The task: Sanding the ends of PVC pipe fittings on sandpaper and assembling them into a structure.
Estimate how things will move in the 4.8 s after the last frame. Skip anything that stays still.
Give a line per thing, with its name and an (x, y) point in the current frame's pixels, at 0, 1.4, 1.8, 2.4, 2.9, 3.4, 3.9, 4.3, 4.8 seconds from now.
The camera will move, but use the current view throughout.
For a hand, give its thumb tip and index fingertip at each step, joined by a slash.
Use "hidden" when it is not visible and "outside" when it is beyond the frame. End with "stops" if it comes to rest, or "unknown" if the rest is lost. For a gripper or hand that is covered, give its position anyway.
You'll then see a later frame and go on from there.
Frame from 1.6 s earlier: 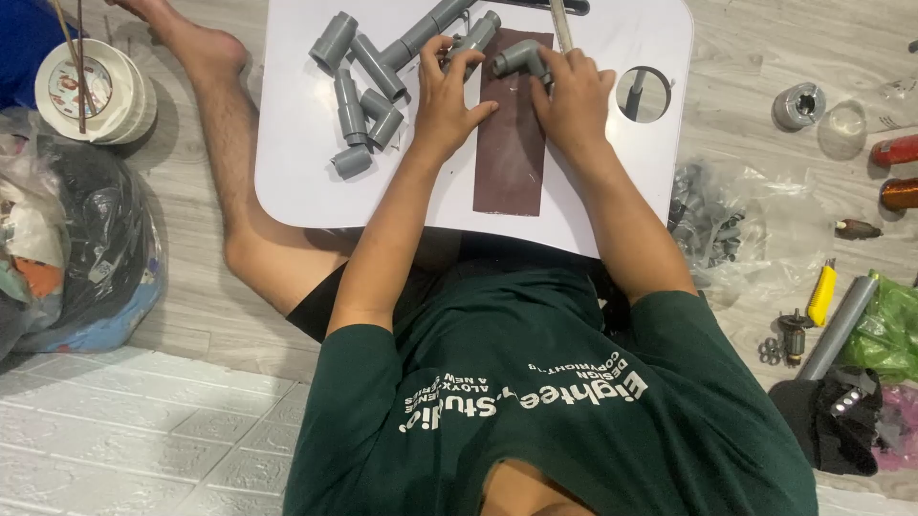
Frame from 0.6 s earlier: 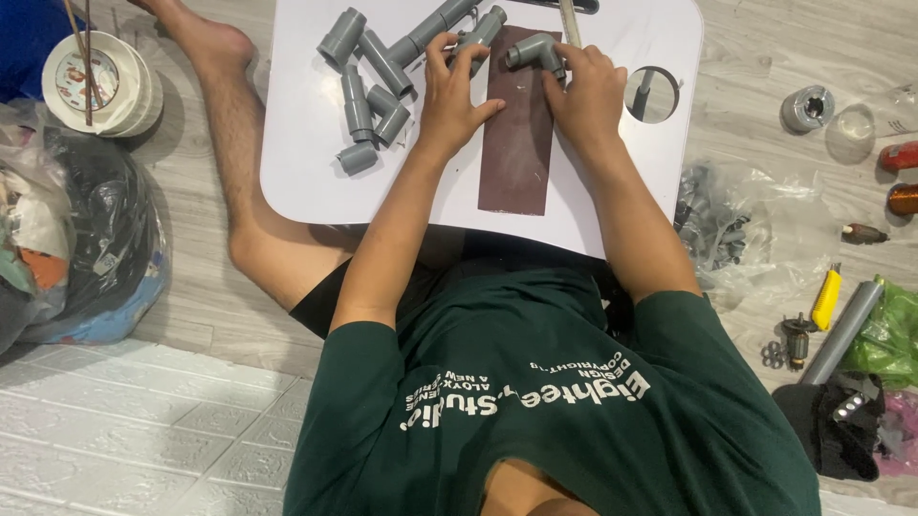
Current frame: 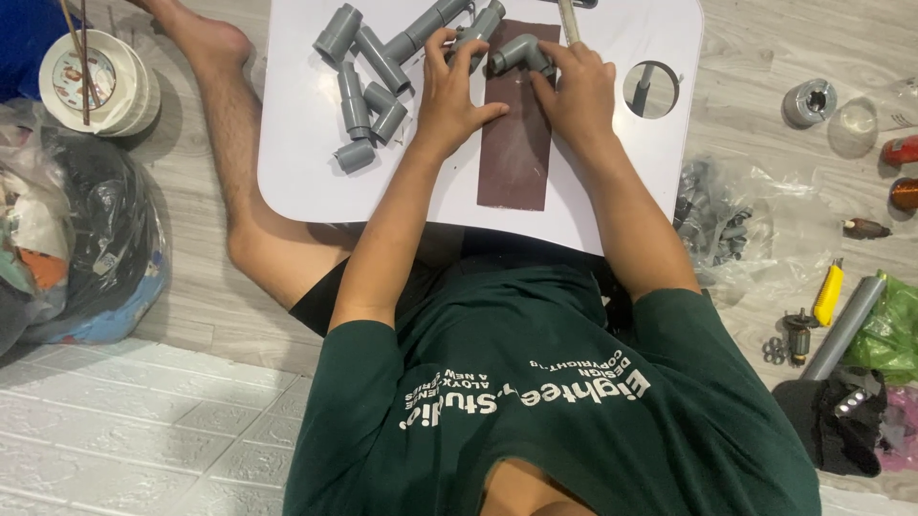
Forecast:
gray PVC elbow fitting: (519, 50) (522, 50) (532, 53) (520, 63) (532, 50) (529, 47) (532, 52) (522, 54) (505, 86)
right hand: (536, 76)/(541, 44) (542, 71)/(543, 43) (548, 74)/(552, 50) (529, 93)/(535, 47) (538, 79)/(550, 34) (533, 75)/(550, 32) (547, 79)/(550, 35) (540, 80)/(542, 35) (524, 109)/(518, 66)

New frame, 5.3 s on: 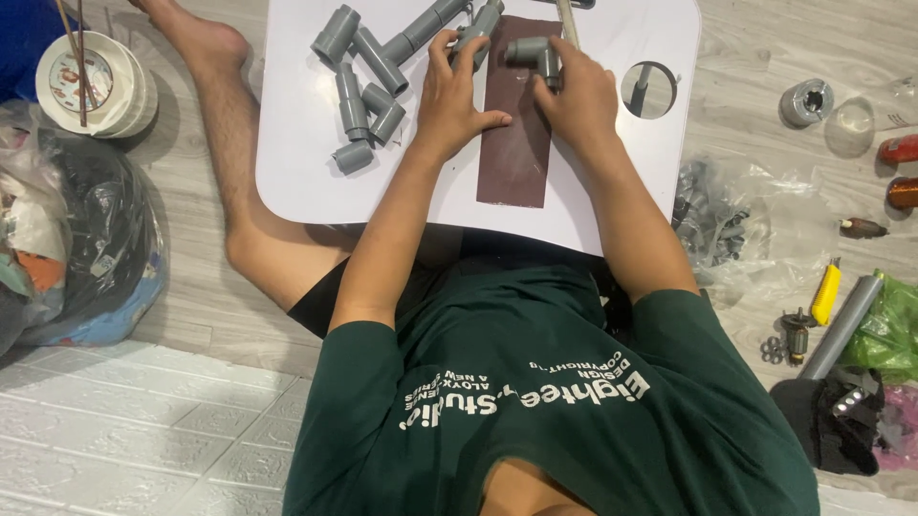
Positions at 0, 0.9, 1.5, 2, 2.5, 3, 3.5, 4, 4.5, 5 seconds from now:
gray PVC elbow fitting: (536, 52) (531, 50) (504, 91) (504, 90) (502, 115) (485, 159) (489, 144) (498, 122) (490, 141) (488, 146)
left hand: (507, 125)/(486, 42) (507, 125)/(484, 39) (507, 126)/(482, 39) (505, 122)/(483, 40) (486, 94)/(479, 35) stops
right hand: (541, 81)/(554, 39) (538, 76)/(551, 38) (517, 112)/(519, 74) (514, 111)/(514, 76) (522, 131)/(511, 97) (504, 168)/(487, 143) (508, 153)/(493, 126) (519, 135)/(509, 103) (511, 150)/(499, 122) (508, 156)/(496, 126)

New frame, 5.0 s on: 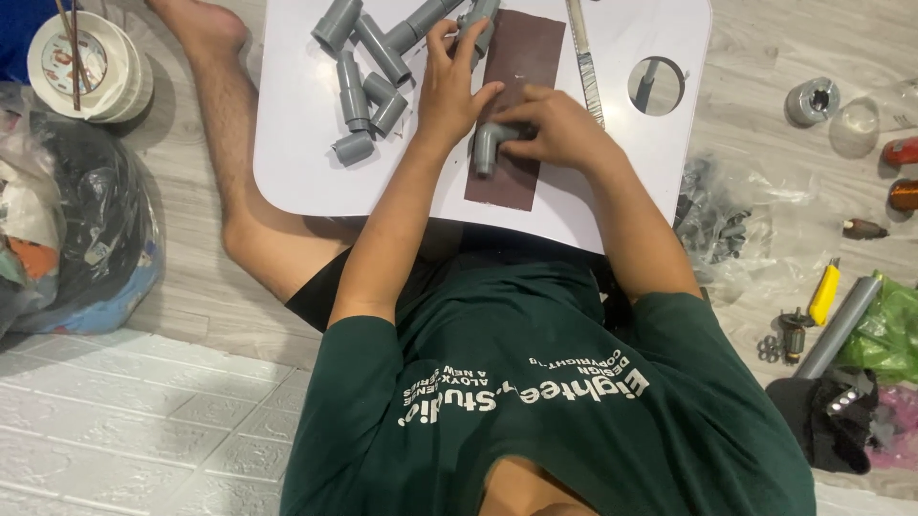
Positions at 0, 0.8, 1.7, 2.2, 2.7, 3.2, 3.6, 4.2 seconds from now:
gray PVC elbow fitting: (489, 139) (521, 85) (517, 90) (527, 74) (534, 65) (531, 61) (544, 50) (534, 55)
right hand: (509, 149)/(498, 118) (536, 105)/(540, 72) (532, 109)/(534, 78) (542, 92)/(549, 66) (545, 86)/(554, 59) (545, 88)/(547, 56) (562, 76)/(563, 41) (547, 83)/(552, 35)

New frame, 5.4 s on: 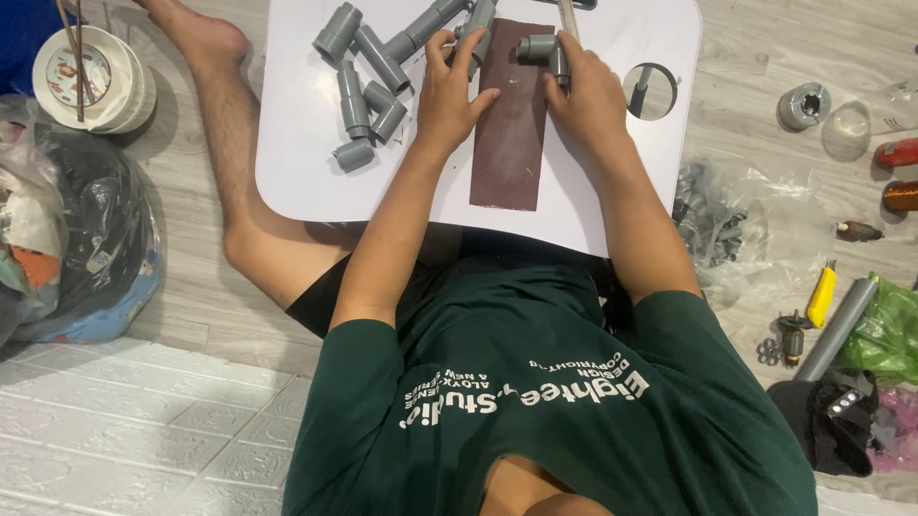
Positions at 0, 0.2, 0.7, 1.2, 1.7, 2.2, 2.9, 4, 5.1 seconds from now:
gray PVC elbow fitting: (545, 49) (529, 60) (531, 52) (539, 51) (542, 47) (532, 58) (536, 61) (533, 53) (530, 62)
left hand: (490, 94)/(481, 32) (490, 94)/(481, 32) (490, 93)/(481, 32) (491, 93)/(479, 31) (490, 93)/(480, 31) (493, 95)/(480, 32) (498, 96)/(482, 30) (498, 96)/(482, 31) (504, 106)/(483, 30)
right hand: (552, 78)/(563, 33) (534, 91)/(543, 45) (534, 81)/(546, 35) (548, 80)/(557, 34) (547, 78)/(560, 36) (543, 86)/(549, 43) (545, 89)/(550, 49) (540, 76)/(532, 75) (545, 75)/(544, 67)

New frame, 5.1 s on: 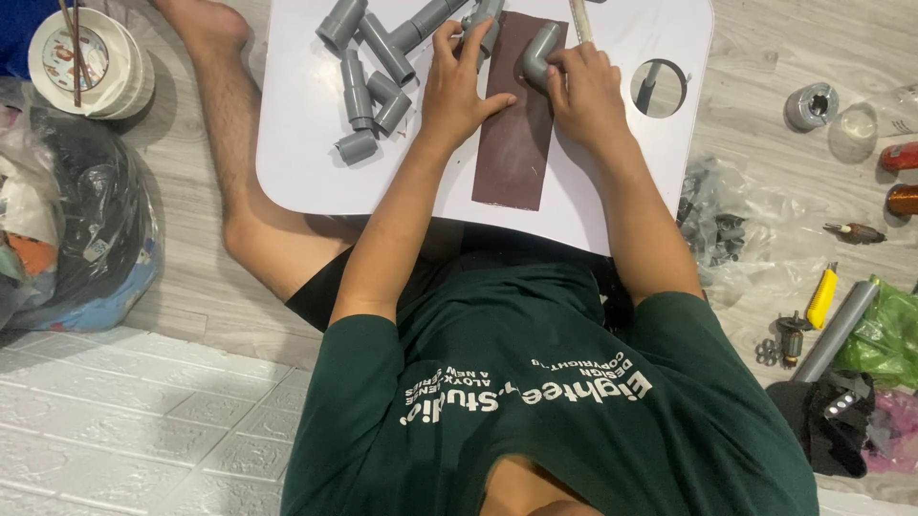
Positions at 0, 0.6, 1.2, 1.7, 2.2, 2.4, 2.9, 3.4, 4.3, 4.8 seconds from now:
gray PVC elbow fitting: (536, 57) (522, 53) (505, 65) (518, 53) (511, 76) (531, 50) (515, 67) (512, 74) (508, 71) (535, 43)
reddish-brown sandpaper strip: (519, 110) (519, 110) (519, 110) (519, 110) (519, 110) (522, 110) (520, 106) (528, 91) stops
left hand: (509, 102)/(489, 24) (511, 103)/(487, 23) (511, 109)/(485, 23) (515, 117)/(487, 23) stops
right hand: (552, 71)/(550, 62) (537, 88)/(534, 61) (521, 93)/(518, 68) (537, 79)/(532, 54) (519, 106)/(526, 80) (540, 79)/(543, 54) (529, 96)/(528, 69) (521, 106)/(525, 80) (520, 102)/(521, 76) (545, 69)/(546, 47)

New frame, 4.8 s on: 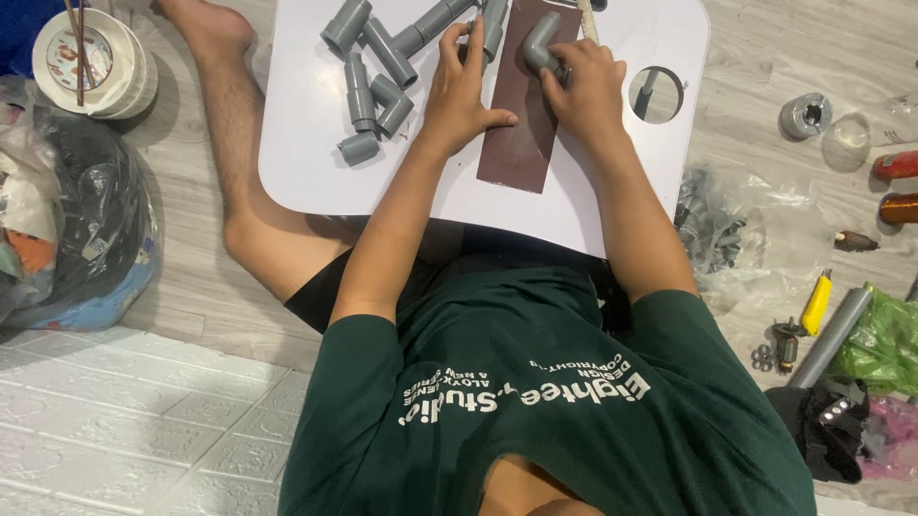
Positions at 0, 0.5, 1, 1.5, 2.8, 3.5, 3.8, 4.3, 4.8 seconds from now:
gray PVC elbow fitting: (538, 47) (529, 75) (517, 57) (514, 44) (536, 40) (502, 61) (532, 66) (508, 72) (508, 62)
reddish-brown sandpaper strip: (529, 95) (526, 117) stops
left hand: (516, 125)/(480, 20) (511, 109)/(476, 18) (510, 111)/(505, 25) (510, 113)/(495, 27) stops
right hand: (547, 72)/(549, 51) (543, 103)/(546, 77) (529, 85)/(531, 60) (531, 69)/(529, 40) (549, 63)/(550, 38) (518, 89)/(517, 62) (536, 92)/(546, 70) (521, 102)/(524, 74) (523, 89)/(524, 59)

